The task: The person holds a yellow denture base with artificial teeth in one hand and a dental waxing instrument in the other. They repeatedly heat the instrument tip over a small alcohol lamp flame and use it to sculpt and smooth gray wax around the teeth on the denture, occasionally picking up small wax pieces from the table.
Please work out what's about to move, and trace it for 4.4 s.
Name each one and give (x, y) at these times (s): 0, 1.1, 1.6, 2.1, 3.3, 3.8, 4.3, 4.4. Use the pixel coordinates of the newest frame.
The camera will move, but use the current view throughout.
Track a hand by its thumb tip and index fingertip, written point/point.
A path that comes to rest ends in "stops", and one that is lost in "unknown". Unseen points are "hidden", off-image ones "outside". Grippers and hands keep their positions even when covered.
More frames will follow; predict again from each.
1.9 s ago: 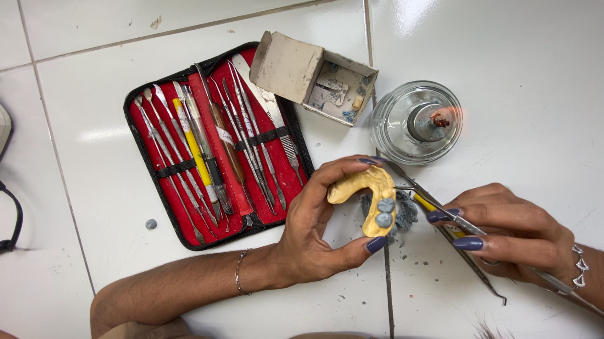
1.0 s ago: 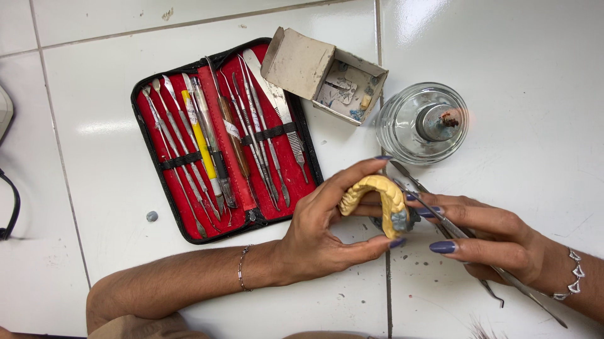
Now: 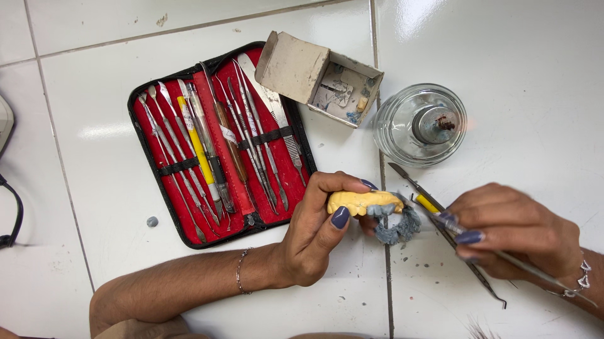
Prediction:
yellow dental model with gray wax teeth: (364, 202) (371, 230) (371, 230) (371, 229) (371, 229) (370, 228) stops
silver double-ended waxing instrument: (500, 253) (516, 255) (515, 254) (516, 253) (515, 251) stops
left hand: (341, 215)/(361, 192) (364, 233)/(375, 222) (366, 232)/(377, 222) (367, 233)/(377, 222) (363, 233)/(372, 222) (361, 230)/(372, 219) stops
right hand: (456, 250)/(474, 231) (459, 255)/(472, 243) (456, 251)/(465, 243) (460, 255)/(466, 245) (471, 255)/(471, 239) stops

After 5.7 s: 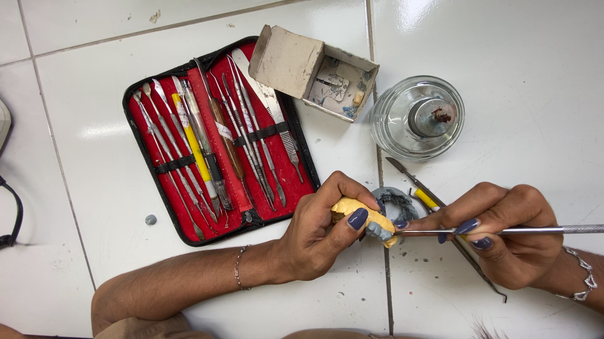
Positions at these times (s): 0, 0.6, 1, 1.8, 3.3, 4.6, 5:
yellow dental model with gray wax teeth: (366, 218) (366, 218) (366, 218) (365, 213) (378, 206) (376, 196) (376, 197)
silver double-ended waxing instrument: (514, 231) (515, 228) (515, 230) (515, 221) (527, 196) (502, 241) (503, 242)
left hand: (354, 221)/(367, 207) (353, 219)/(367, 206) (354, 221)/(366, 208) (351, 211)/(366, 201) (354, 230)/(374, 193) (383, 235)/(373, 169) (384, 235)/(373, 171)
right hand: (476, 234)/(472, 222) (474, 232)/(470, 221) (478, 233)/(474, 220) (490, 222)/(485, 209) (509, 204)/(522, 178) (468, 248)/(492, 227) (462, 250)/(483, 229)

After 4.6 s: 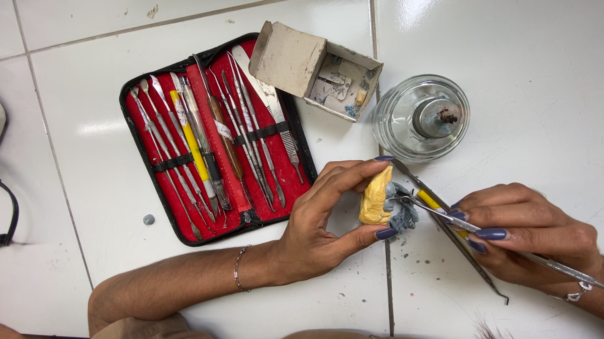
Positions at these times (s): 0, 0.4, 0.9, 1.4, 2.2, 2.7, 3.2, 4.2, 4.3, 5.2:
yellow dental model with gray wax teeth: (377, 198) (378, 198) (379, 200) (379, 203) (379, 203) (378, 201) (379, 202) (372, 185) (372, 185) (370, 198)
silver double-ended waxing instrument: (505, 244) (506, 245) (505, 245) (507, 242) (505, 248) (505, 247) (505, 247) (531, 203) (531, 202) (505, 232)
left hand: (384, 237)/(375, 170) (385, 237)/(374, 172) (386, 238)/(376, 173) (387, 242)/(377, 178) (386, 240)/(379, 175) (385, 239)/(376, 176) (385, 240)/(376, 176) (350, 210)/(365, 156) (349, 209)/(364, 157) (353, 228)/(359, 172)
right hand: (470, 250)/(495, 230) (463, 252)/(486, 232) (462, 252)/(483, 232) (462, 248)/(479, 228) (463, 250)/(492, 229) (464, 249)/(493, 229) (465, 248)/(494, 228) (517, 200)/(525, 185) (530, 200)/(528, 183) (504, 246)/(499, 218)

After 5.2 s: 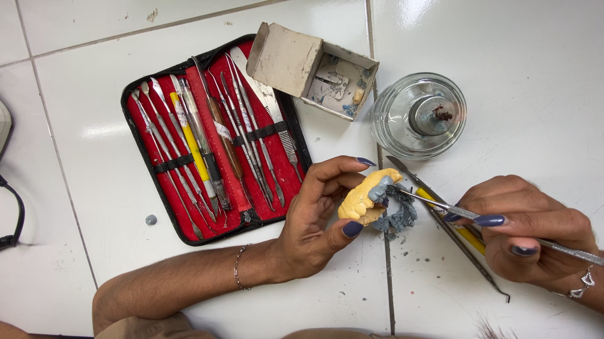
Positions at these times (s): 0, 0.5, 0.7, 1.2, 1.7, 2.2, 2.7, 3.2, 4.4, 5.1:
yellow dental model with gray wax teeth: (369, 196) (370, 197) (369, 196) (374, 197) (362, 190) (360, 201) (370, 207) (370, 208) (377, 193) (379, 195)
silver double-ended waxing instrument: (505, 229) (504, 231) (505, 230) (527, 194) (534, 190) (520, 174) (519, 147) (531, 165) (509, 240) (508, 238)
left hand: (352, 226)/(358, 170) (355, 225)/(360, 168) (354, 225)/(359, 167) (373, 233)/(356, 170) (365, 226)/(351, 169) (361, 236)/(351, 180) (371, 246)/(362, 186) (370, 244)/(364, 186) (388, 232)/(373, 164) (392, 235)/(376, 164)
right hand: (504, 243)/(498, 215) (500, 242)/(499, 216) (499, 240)/(495, 214) (518, 200)/(525, 185) (532, 203)/(528, 186) (520, 164)/(497, 184) (474, 161)/(455, 174) (551, 154)/(524, 167) (490, 243)/(490, 221) (491, 242)/(487, 225)

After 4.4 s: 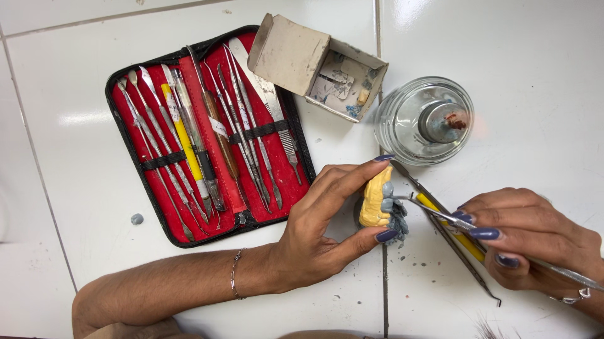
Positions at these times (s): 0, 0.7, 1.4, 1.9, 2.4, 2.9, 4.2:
silver double-ended waxing instrument: (505, 247) (503, 245) (503, 245) (502, 245) (501, 241) (500, 245) (548, 184)
right hand: (485, 249)/(486, 228) (485, 248)/(483, 232) (484, 254)/(481, 232) (483, 253)/(481, 231) (480, 252)/(481, 229) (487, 247)/(484, 231) (544, 209)/(540, 182)

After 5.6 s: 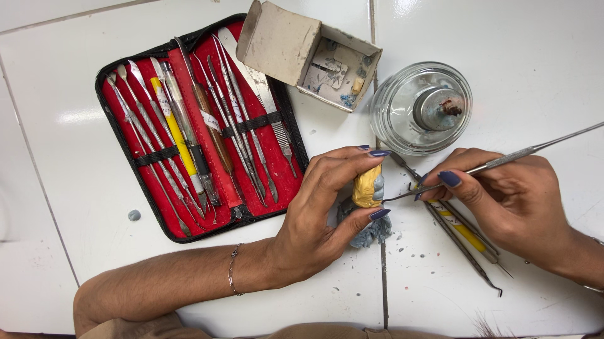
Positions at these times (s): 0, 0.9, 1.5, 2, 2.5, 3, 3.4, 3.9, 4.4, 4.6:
yellow dental model with gray wax teeth: (368, 186) (369, 184) (374, 189) (378, 192) stops
silver double-ended waxing instrument: (495, 163) (571, 160) (545, 195) (503, 237) (502, 235) (503, 233) (503, 233) (503, 239) stops
left hand: (376, 214)/(374, 158) (381, 220)/(368, 155) (388, 223)/(378, 161) (390, 229)/(378, 169) stops
right hand: (450, 180)/(435, 183) (581, 191)/(561, 162) (529, 223)/(535, 200) (491, 244)/(483, 227) (489, 240)/(476, 222) (485, 238)/(475, 220) (485, 236)/(478, 220) (483, 240)/(477, 226) (486, 240)/(479, 233) (489, 238)/(482, 232)

